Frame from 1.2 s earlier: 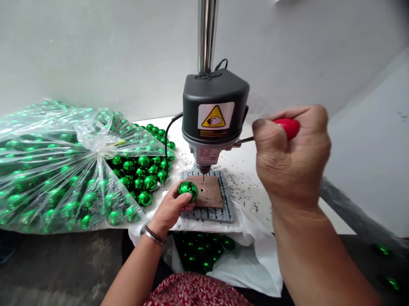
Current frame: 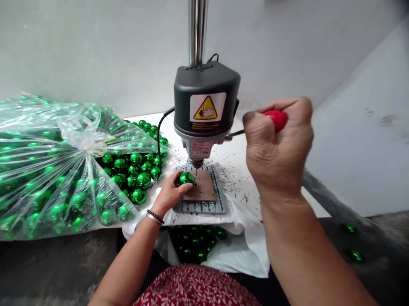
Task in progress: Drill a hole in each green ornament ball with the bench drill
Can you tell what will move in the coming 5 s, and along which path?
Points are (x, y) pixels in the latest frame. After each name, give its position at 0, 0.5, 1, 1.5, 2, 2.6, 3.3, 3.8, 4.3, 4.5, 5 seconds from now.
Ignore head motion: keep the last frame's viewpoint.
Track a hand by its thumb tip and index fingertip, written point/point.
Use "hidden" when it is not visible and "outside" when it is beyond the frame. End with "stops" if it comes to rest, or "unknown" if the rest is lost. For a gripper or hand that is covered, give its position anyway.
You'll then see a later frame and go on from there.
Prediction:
drill press lever with red knob: (275, 121) (275, 119) (276, 120) (275, 137) (270, 151) (260, 171) (275, 107) (276, 109) (278, 111) (274, 113) (273, 112)
green ornament ball: (186, 180) (191, 180) (197, 181) (197, 182) (196, 181) (196, 182) (195, 200) hidden hidden hidden hidden
green ornament ball: hidden hidden hidden hidden hidden hidden hidden (146, 180) (152, 174) (178, 182) (189, 179)
left hand: (192, 184)/(188, 175) (197, 188)/(192, 172) (202, 189)/(198, 173) (203, 190)/(197, 174) (202, 190)/(198, 175) (200, 190)/(197, 174) (200, 215)/(197, 195) (152, 186)/(153, 175) (156, 183)/(151, 169) (181, 184)/(180, 175) (194, 180)/(191, 175)
right hand: (249, 114)/(259, 116) (250, 115)/(260, 116) (248, 115)/(260, 118) (249, 130)/(256, 132) (246, 143)/(253, 148) (241, 163)/(246, 167) (248, 103)/(254, 106) unknown

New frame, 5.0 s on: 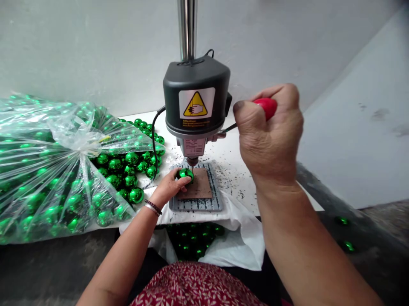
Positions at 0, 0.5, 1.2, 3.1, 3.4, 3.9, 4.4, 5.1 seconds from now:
drill press lever with red knob: (264, 108) (266, 110) (261, 153) (269, 98) (269, 102) (269, 103) (266, 102) (267, 109)
green ornament ball: (185, 177) (193, 180) (193, 179) hidden hidden hidden hidden hidden
green ornament ball: (136, 196) (136, 196) (136, 196) (145, 192) (156, 190) (174, 180) (186, 175) (191, 179)
left hand: (190, 178)/(187, 173) (197, 186)/(192, 171) (198, 187)/(194, 173) (150, 199)/(148, 183) (156, 191)/(159, 175) (177, 179)/(177, 173) (191, 178)/(188, 170) (196, 184)/(190, 174)
right hand: (237, 104)/(248, 107) (238, 106)/(250, 110) (239, 144)/(246, 151) (240, 97)/(246, 96) (236, 101)/(249, 101) (238, 99)/(250, 102) (235, 98)/(245, 102) (235, 102)/(247, 106)

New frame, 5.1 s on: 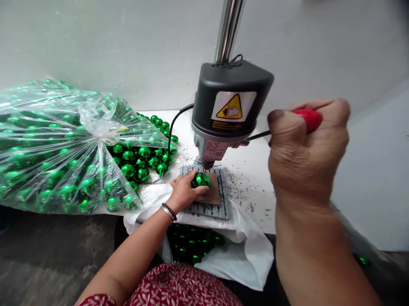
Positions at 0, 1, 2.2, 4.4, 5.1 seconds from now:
drill press lever with red knob: (307, 120) (307, 118) (279, 181) (305, 131) (305, 136)
green ornament ball: hidden hidden hidden (180, 176) (197, 178)
left hand: (205, 188)/(200, 176) (205, 190)/(202, 175) (206, 191)/(203, 176) (180, 170)/(179, 167) (201, 183)/(198, 170)
right hand: (271, 108)/(282, 115) (275, 110)/(286, 116) (256, 168)/(265, 171) (272, 123)/(281, 124) (273, 125)/(279, 128)

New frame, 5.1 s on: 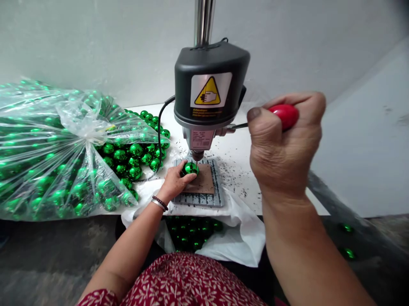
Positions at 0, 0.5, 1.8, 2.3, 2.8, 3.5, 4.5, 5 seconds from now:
drill press lever with red knob: (283, 116) (281, 120) (253, 173) (285, 89) (284, 91) (282, 94) (281, 102) (281, 122)
green ornament ball: (190, 170) (196, 174) (196, 175) (194, 195) hidden hidden hidden hidden
green ornament ball: hidden hidden hidden hidden hidden (151, 164) (191, 172) (196, 174)
left hand: (194, 175)/(191, 163) (199, 182)/(196, 167) (200, 182)/(196, 168) (197, 204)/(197, 188) (155, 160)/(152, 161) (153, 163)/(150, 155) (197, 178)/(192, 166) (198, 183)/(196, 167)
right hand: (253, 109)/(260, 111) (253, 114)/(264, 115) (241, 159)/(246, 161) (253, 86)/(263, 92) unknown

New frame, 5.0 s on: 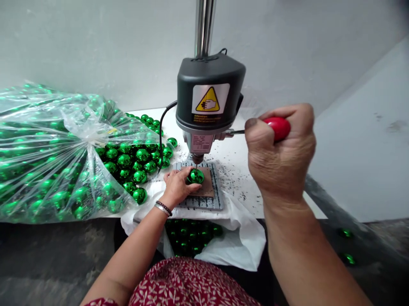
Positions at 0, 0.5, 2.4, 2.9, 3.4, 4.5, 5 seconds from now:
drill press lever with red knob: (276, 128) (271, 150) hidden (277, 110) stops
green ornament ball: hidden hidden hidden (172, 167) (180, 180) (170, 165) (176, 170)
left hand: (198, 186)/(195, 170) (199, 187)/(196, 171) (169, 168)/(172, 156) (173, 172)/(171, 157) (182, 179)/(181, 169) (159, 160)/(174, 159) (168, 164)/(178, 167)
right hand: (251, 121)/(259, 124) (249, 141)/(255, 146) unknown

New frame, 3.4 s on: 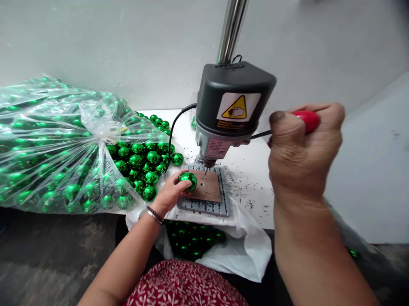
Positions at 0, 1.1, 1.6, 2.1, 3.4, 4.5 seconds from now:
drill press lever with red knob: (305, 121) (305, 121) (305, 121) (306, 122) (305, 130) (284, 173)
green ornament ball: (188, 182) (179, 167) (184, 172) (192, 174) (203, 180) (203, 180)
left hand: (191, 181)/(189, 171) (168, 160)/(184, 161) (178, 165)/(187, 169) (197, 176)/(193, 170) (205, 189)/(203, 174) (206, 190)/(203, 175)

